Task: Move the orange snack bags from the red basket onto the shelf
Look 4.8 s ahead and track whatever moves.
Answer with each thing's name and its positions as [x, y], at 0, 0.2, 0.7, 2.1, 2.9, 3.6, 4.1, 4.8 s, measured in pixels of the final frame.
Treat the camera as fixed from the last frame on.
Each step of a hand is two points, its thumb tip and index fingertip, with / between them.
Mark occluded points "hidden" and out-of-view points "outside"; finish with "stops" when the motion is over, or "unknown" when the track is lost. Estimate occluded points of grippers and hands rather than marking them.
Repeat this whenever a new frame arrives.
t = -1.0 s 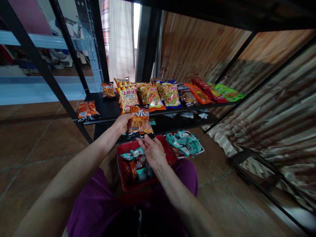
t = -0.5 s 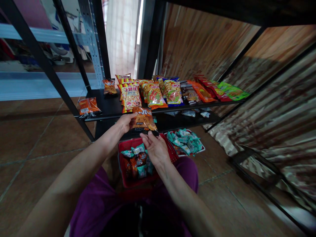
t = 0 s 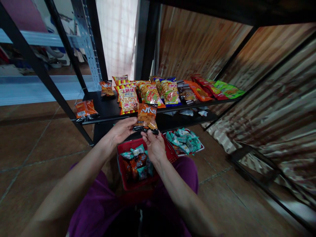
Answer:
orange and black snack bag: [147, 118] [146, 118] [145, 119] [141, 125] [127, 123] [99, 91] [104, 87] [105, 89]
left hand: [138, 121]/[138, 119] [138, 126]/[137, 120] [135, 130]/[135, 121] [144, 142]/[140, 147] [124, 132]/[122, 126] [100, 96]/[98, 95] [105, 92]/[103, 91] [108, 95]/[105, 93]
right hand: [147, 129]/[151, 130] [147, 128]/[151, 130] [160, 118]/[154, 120] [150, 109]/[151, 112] [131, 105]/[130, 108] [108, 104]/[108, 95] [111, 99]/[110, 91] [109, 92]/[112, 89]

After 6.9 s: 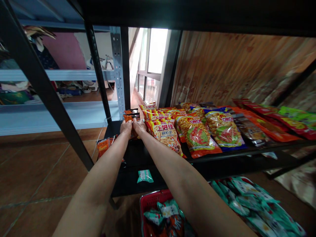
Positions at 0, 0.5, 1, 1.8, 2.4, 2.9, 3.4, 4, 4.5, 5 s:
orange and black snack bag: [131, 121] [132, 122] [132, 123] [133, 122] [132, 122] [131, 121] [133, 129] stops
orange and black snack bag: [105, 146] [105, 146] [105, 146] [105, 146] [105, 146] [105, 146] [105, 146] [126, 162] [158, 185] [178, 202]
right hand: [135, 118]/[138, 122] [135, 119]/[137, 122] [136, 120]/[138, 123] [135, 119]/[139, 122] [137, 119]/[140, 121] [129, 127]/[128, 121] [115, 154]/[118, 148] [132, 179]/[137, 160] [182, 230]/[180, 194] outside/[207, 233]

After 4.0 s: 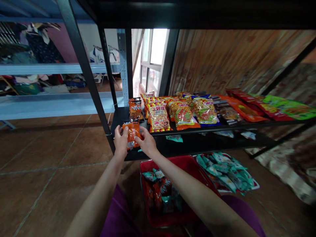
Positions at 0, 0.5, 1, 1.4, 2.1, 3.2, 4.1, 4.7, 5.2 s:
orange and black snack bag: [131, 134] [152, 147] [165, 155] [165, 155] [167, 155] [174, 157] [177, 159] [175, 157] [173, 159]
left hand: [126, 128]/[121, 125] [149, 140]/[147, 138] [157, 138]/[157, 140] [157, 140]/[155, 142] [169, 142]/[165, 140] [173, 141]/[168, 138] [176, 139]/[170, 138] [170, 143]/[167, 142] [167, 146]/[166, 145]
right hand: [136, 137]/[139, 128] [162, 157]/[165, 146] [181, 168]/[177, 161] [185, 173]/[186, 173] [186, 177]/[185, 170] [208, 179]/[204, 174] [216, 179]/[212, 180] [214, 177]/[214, 180] [214, 184]/[212, 180]

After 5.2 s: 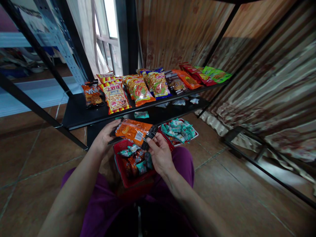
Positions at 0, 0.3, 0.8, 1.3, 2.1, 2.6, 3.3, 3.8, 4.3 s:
orange and black snack bag: [134, 132] [135, 133] [136, 132] [136, 131] [134, 130] [133, 131] [131, 132] [135, 137] [130, 140]
left hand: [123, 121]/[123, 121] [120, 124]/[124, 125] [117, 129]/[119, 121] [117, 129]/[119, 121] [114, 131]/[116, 125] [115, 127]/[113, 128] [115, 122]/[113, 125] [118, 125]/[117, 125] [119, 124]/[120, 127]
right hand: [147, 138]/[150, 136] [147, 140]/[149, 138] [152, 138]/[158, 129] [154, 140]/[152, 132] [152, 137]/[150, 131] [150, 136]/[155, 147] [146, 137]/[148, 142] [146, 145]/[149, 147] [144, 148]/[145, 150]

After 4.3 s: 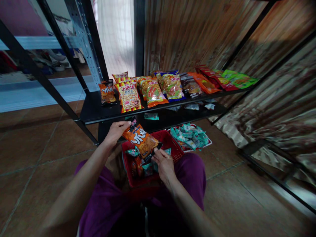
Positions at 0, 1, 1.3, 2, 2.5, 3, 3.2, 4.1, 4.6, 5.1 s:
left hand: [133, 123]/[132, 126] [131, 123]/[131, 126] [132, 123]/[131, 125] [130, 124]/[128, 121] [132, 126]/[131, 127] [128, 129]/[129, 127] [128, 129]/[129, 127] [128, 131]/[129, 130] [126, 131]/[128, 131] [125, 129]/[126, 128]
right hand: [155, 149]/[155, 151] [153, 151]/[154, 150] [153, 151]/[154, 150] [154, 148]/[155, 146] [154, 148]/[156, 145] [156, 147]/[158, 151] [156, 146]/[158, 150] [145, 151]/[148, 149] [145, 149]/[148, 147] [147, 149]/[153, 148]

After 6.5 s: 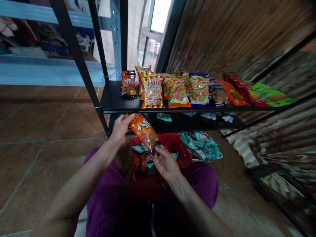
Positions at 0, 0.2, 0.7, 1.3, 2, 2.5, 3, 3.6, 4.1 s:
orange and black snack bag: [145, 132] [141, 130] [134, 124] [127, 118] [130, 96] [129, 88] [129, 90] [130, 88] [131, 88]
left hand: [136, 115]/[132, 117] [133, 113]/[129, 115] [125, 108]/[123, 109] [121, 102]/[120, 102] [125, 90]/[121, 88] [125, 90]/[121, 84] unknown
right hand: [155, 148]/[159, 147] [151, 146]/[156, 146] [142, 139]/[144, 139] [141, 125]/[142, 123] [137, 105]/[141, 104] [136, 99]/[136, 94] [134, 102]/[136, 92] [133, 98]/[137, 90] [131, 95]/[137, 87]

